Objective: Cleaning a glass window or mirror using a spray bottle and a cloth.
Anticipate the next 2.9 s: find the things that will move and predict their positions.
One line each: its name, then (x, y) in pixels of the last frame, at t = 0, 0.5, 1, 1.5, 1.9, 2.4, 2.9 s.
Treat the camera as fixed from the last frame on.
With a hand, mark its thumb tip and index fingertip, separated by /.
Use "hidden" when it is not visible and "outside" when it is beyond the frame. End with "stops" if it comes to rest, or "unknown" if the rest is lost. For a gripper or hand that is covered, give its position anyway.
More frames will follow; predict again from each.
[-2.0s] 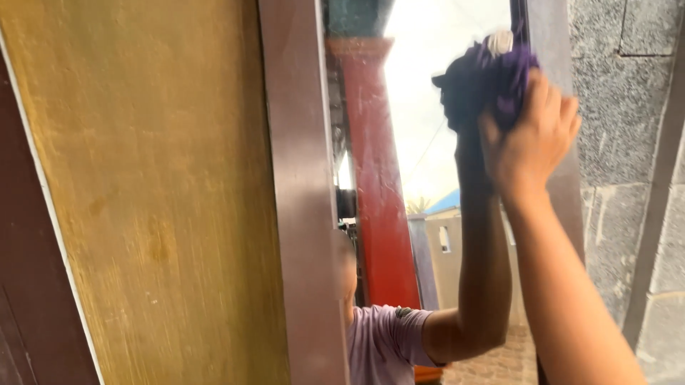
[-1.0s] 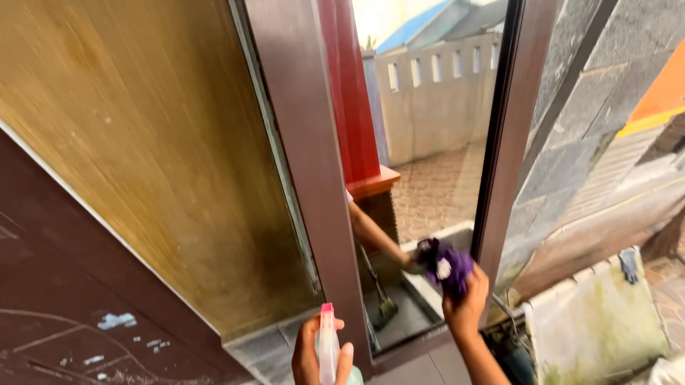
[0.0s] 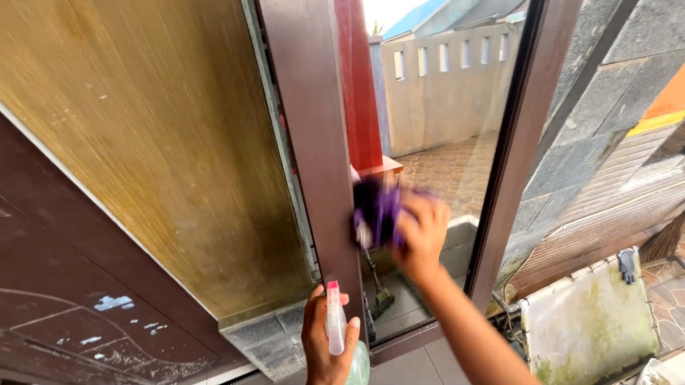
purple cloth: (385, 217) (385, 289) (395, 270) (408, 282) (398, 295) (435, 268) (437, 304)
spray bottle with pink nozzle: (342, 337) (344, 353) (352, 357) (353, 363) stops
brown-framed glass window: (426, 107) (422, 95) (419, 100) (423, 105) (412, 106) (405, 112) (411, 118)
left hand: (355, 323)/(342, 299) (358, 343)/(345, 320) (366, 353)/(353, 330) (368, 351)/(356, 329) (368, 350)/(358, 333) (367, 344)/(355, 328) (364, 342)/(352, 327)
right hand: (389, 229)/(392, 212) (381, 303)/(387, 288) (396, 274)/(403, 266) (404, 291)/(414, 281) (409, 299)/(408, 285) (428, 279)/(445, 266) (436, 314)/(444, 295)

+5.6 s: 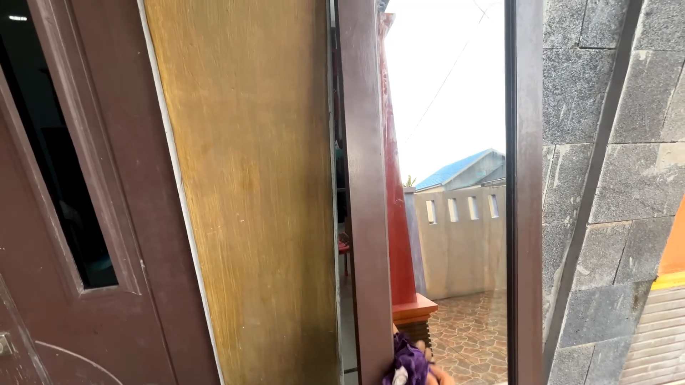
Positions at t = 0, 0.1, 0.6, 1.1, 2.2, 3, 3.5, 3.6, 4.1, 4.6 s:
purple cloth: (409, 366) (407, 362) (400, 245) (460, 332) (400, 316) (452, 358) (459, 314) (471, 322) (405, 378) outside
brown-framed glass window: hidden hidden hidden (444, 233) (437, 227) (434, 230) (433, 232) (432, 232) (431, 224) (425, 226)
right hand: (423, 367)/(425, 353) (421, 363)/(423, 347) (403, 250)/(415, 235) (457, 339)/(476, 332) (406, 325)/(413, 308) (451, 364)/(463, 353) (456, 316)/(472, 303) (469, 327)/(490, 315) outside/(414, 370) outside

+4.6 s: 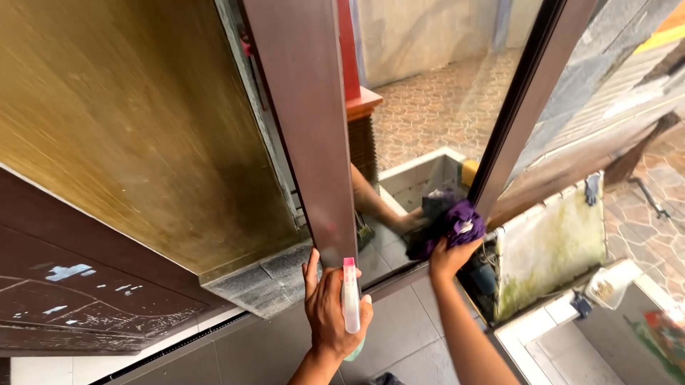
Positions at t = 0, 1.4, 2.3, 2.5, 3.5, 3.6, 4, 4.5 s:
purple cloth: (458, 226) (464, 207) (383, 287) (348, 308) outside outside outside outside
spray bottle with pink nozzle: (351, 310) (356, 307) (346, 321) (313, 338) outside outside outside outside
brown-framed glass window: (437, 37) (435, 31) (428, 48) (402, 86) hidden hidden hidden hidden
left hand: (370, 295)/(355, 273) (369, 292)/(355, 269) (354, 305)/(336, 286) (323, 321)/(302, 307) outside outside outside outside
right hand: (445, 235)/(483, 225) (455, 217)/(477, 205) (374, 300)/(386, 277) (340, 314)/(344, 292) outside outside outside outside

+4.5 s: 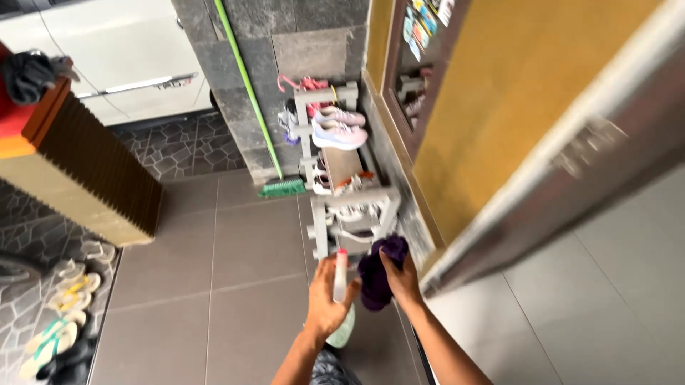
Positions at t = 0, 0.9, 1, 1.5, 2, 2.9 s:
purple cloth: (381, 272) (320, 156) (317, 158) (318, 154) (320, 153) (321, 137)
spray bottle with pink nozzle: (340, 295) (323, 177) (318, 177) (316, 171) (317, 171) (373, 187)
white patterned cloth: (353, 203) (353, 203) (353, 179) (358, 185) (361, 172) (391, 143)
left hand: (357, 279)/(345, 262) (334, 177)/(323, 158) (329, 177)/(318, 159) (325, 171)/(314, 156) (327, 168)/(314, 154) (396, 170)/(406, 152)
right hand: (381, 253)/(389, 242) (340, 167)/(343, 176) (346, 176)/(353, 177) (347, 178)/(354, 181) (384, 154)/(378, 157) (424, 119)/(408, 127)

